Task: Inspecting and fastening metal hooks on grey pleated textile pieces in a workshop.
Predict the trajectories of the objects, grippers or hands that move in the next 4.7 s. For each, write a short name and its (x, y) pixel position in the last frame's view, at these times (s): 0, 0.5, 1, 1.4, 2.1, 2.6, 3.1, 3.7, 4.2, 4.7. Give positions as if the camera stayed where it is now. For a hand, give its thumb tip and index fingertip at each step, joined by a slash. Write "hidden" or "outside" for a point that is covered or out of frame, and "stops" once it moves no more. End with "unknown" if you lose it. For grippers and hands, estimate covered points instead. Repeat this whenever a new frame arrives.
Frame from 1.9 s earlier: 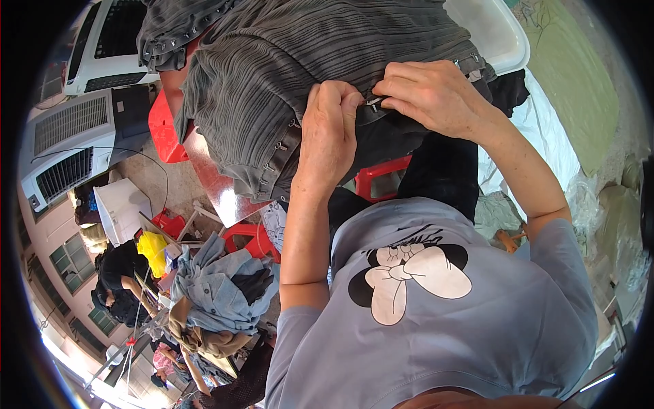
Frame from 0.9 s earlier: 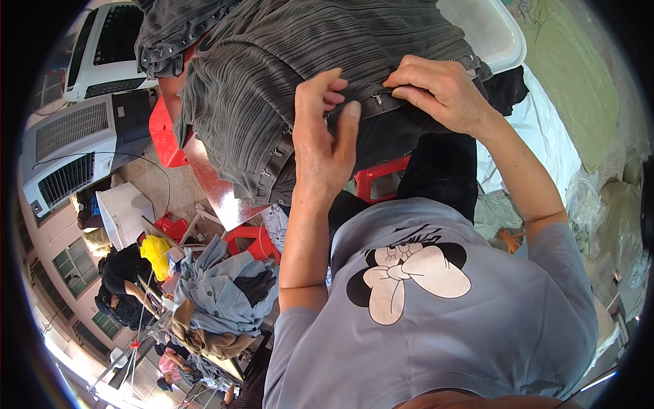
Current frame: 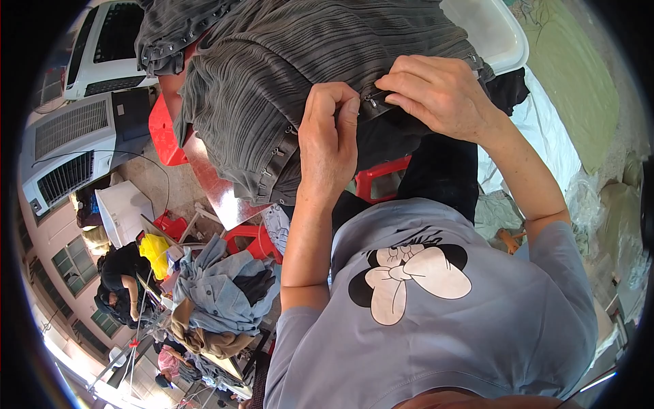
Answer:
grey pleated garment with metal hooks: (305, 70) (306, 69) (310, 65) (317, 61) (312, 63) (316, 66) (322, 59) stops
small black thread snips: (386, 92) (384, 92) (425, 71) (420, 83) (405, 74) (444, 42) (440, 67) (447, 71) (421, 77) (438, 61)
left hand: (354, 102)/(349, 99) (356, 106)/(354, 102) (385, 99)/(382, 82) (372, 89)/(369, 85) (376, 81)/(374, 80) (434, 216)/(441, 217) (397, 87)/(397, 81) (395, 81)/(395, 78) (399, 75)/(398, 74) (394, 86)/(397, 87)
right hand: (392, 100)/(391, 86) (392, 94)/(393, 83) (414, 73)/(410, 63) (415, 87)/(414, 75) (404, 81)/(404, 71) (429, 47)/(426, 40) (429, 68)/(425, 55) (433, 76)/(433, 62) (421, 82)/(424, 71) (431, 69)/(431, 59)

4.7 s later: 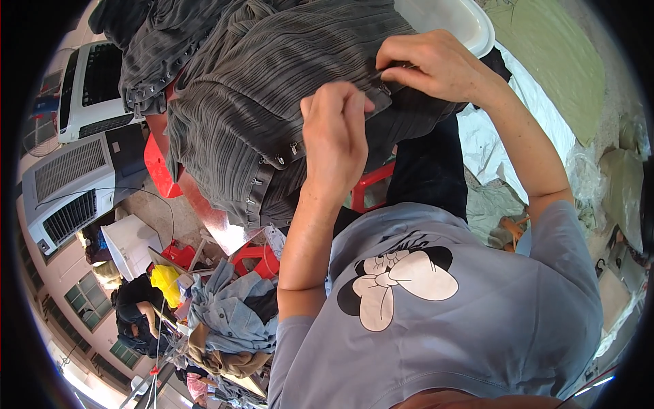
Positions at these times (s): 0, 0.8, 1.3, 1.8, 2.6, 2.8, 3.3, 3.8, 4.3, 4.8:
grey pleated garment with metal hooks: (284, 90) (266, 86) (223, 114) (208, 117) (209, 128) (207, 133) (201, 139) (195, 146) (198, 145) (214, 128)
small black thread snips: (396, 66) (387, 69) (328, 106) (238, 83) (242, 110) (239, 127) (239, 150) (234, 156) (232, 161) (274, 132)
left hand: (353, 102)/(356, 102) (302, 147)/(295, 115) (150, 190)/(140, 180) (200, 162)/(194, 149) (223, 162)/(219, 161) (219, 166)/(222, 164) (206, 169)/(210, 168) (197, 171)/(197, 171) (199, 168)/(198, 167) (252, 180)/(242, 169)
right hand: (390, 76)/(390, 65) (378, 78)/(360, 57) (322, 120)/(299, 96) (233, 98)/(231, 90) (234, 123)/(224, 106) (232, 139)/(226, 120) (235, 163)/(234, 147) (231, 167)/(228, 152) (234, 163)/(231, 154) (264, 143)/(261, 133)

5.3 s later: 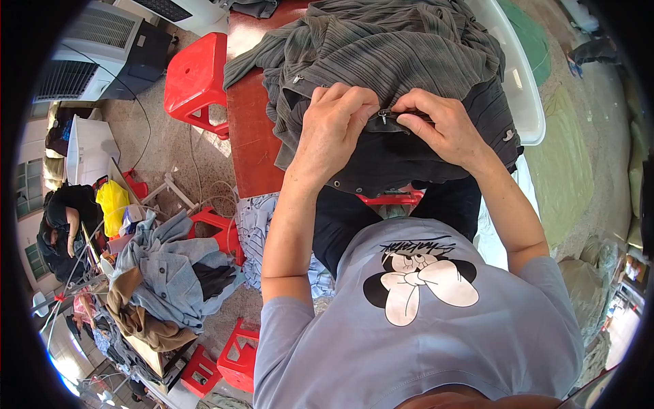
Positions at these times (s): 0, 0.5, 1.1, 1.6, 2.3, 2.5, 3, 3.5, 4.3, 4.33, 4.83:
grey pleated garment with metal hooks: (380, 63) (379, 66) (378, 70) (379, 68) (372, 71) (375, 72) (372, 78) (380, 80) (383, 87) stops
small black thread snips: (407, 113) (403, 113) (416, 110) (423, 109) (435, 92) (385, 115) (434, 109) (431, 145) (450, 141) (450, 143) (437, 148)
left hand: (371, 107)/(369, 103) (374, 109)/(373, 106) (313, 140)/(322, 158) (380, 140)/(368, 137) (335, 120)/(333, 126) (337, 120)/(336, 126) (375, 139)/(369, 130) (395, 147)/(386, 133) (386, 149)/(383, 133) stops
right hand: (400, 118)/(400, 110) (394, 118)/(393, 110) (399, 114)/(400, 103) (397, 113)/(402, 97) (405, 82)/(411, 82) (368, 116)/(377, 108) (410, 104)/(415, 107) (417, 144)/(420, 133) (427, 136)/(429, 139) (430, 135)/(431, 139) (429, 150)/(431, 135)

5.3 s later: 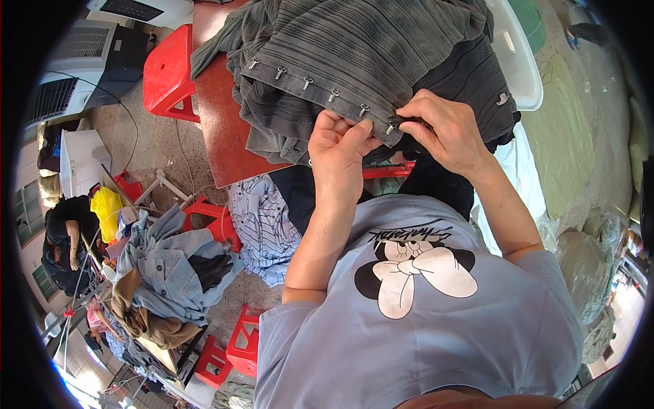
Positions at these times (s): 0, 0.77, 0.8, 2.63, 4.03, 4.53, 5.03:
grey pleated garment with metal hooks: (353, 53) (351, 52) (352, 52) (351, 52) (354, 47) (360, 26) (360, 26)
small black thread snips: (411, 120) (426, 113) (427, 113) (396, 114) (431, 117) (440, 89) (450, 84)
left hand: (363, 120)/(356, 106) (377, 124)/(369, 105) (377, 124)/(369, 105) (380, 127)/(374, 108) (374, 126)/(366, 107) (383, 101)/(385, 67) (412, 89)/(407, 89)
right hand: (402, 126)/(408, 112) (411, 117)/(411, 106) (412, 115)/(412, 104) (385, 114)/(388, 107) (418, 118)/(412, 110) (424, 96)/(421, 95) (433, 95)/(429, 92)

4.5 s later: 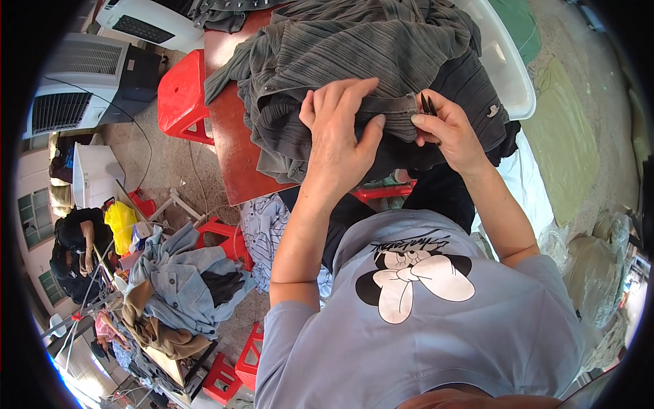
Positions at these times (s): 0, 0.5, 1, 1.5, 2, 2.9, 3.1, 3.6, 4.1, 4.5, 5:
grey pleated garment with metal hooks: (353, 56) (352, 56) (351, 58) (353, 62) (354, 65) (353, 61) (350, 46) (342, 43) (345, 47) stops
small black thread snips: (428, 108) (436, 103) (431, 115) (419, 114) (421, 115) (443, 89) (456, 68) (438, 68) (433, 93) (419, 89) (416, 89)
left hand: (377, 124)/(377, 92) (401, 111)/(398, 110) (385, 98)/(389, 109) (393, 97)/(393, 107) (397, 97)/(393, 106) (389, 90)/(387, 95) (376, 89)/(380, 94) (377, 81)/(388, 86) (379, 79)/(389, 86) (384, 75)/(396, 81) (385, 78)/(396, 81)
right hand: (414, 116)/(411, 116) (422, 115)/(417, 112) (414, 118)/(427, 103) (410, 120)/(424, 111) (413, 121)/(427, 114) (421, 92)/(417, 92) (437, 67)/(429, 67) (425, 73)/(427, 56) (413, 101)/(420, 76) (407, 95)/(416, 76) (406, 93)/(414, 79)

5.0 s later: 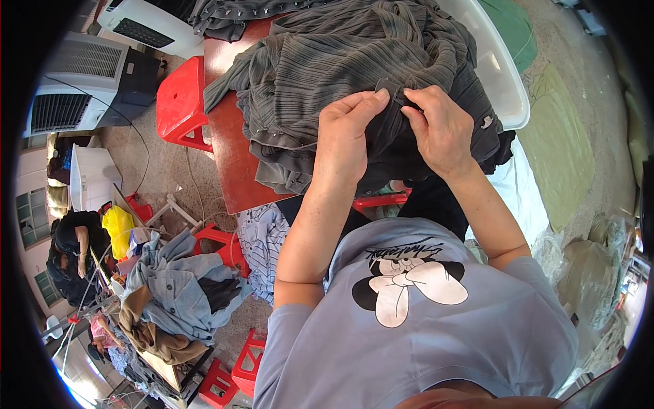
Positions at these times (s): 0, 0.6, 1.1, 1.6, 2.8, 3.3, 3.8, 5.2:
small black thread snips: (411, 103) (443, 68) (418, 97) (424, 91) (407, 103) (402, 102) (407, 104) (402, 105)
right hand: (402, 107)/(410, 94) (421, 73)/(420, 74) (405, 97)/(414, 83) (408, 90)/(414, 81) (400, 108)/(408, 95) (403, 107)/(410, 97) (401, 108)/(409, 94) (398, 110)/(405, 99)

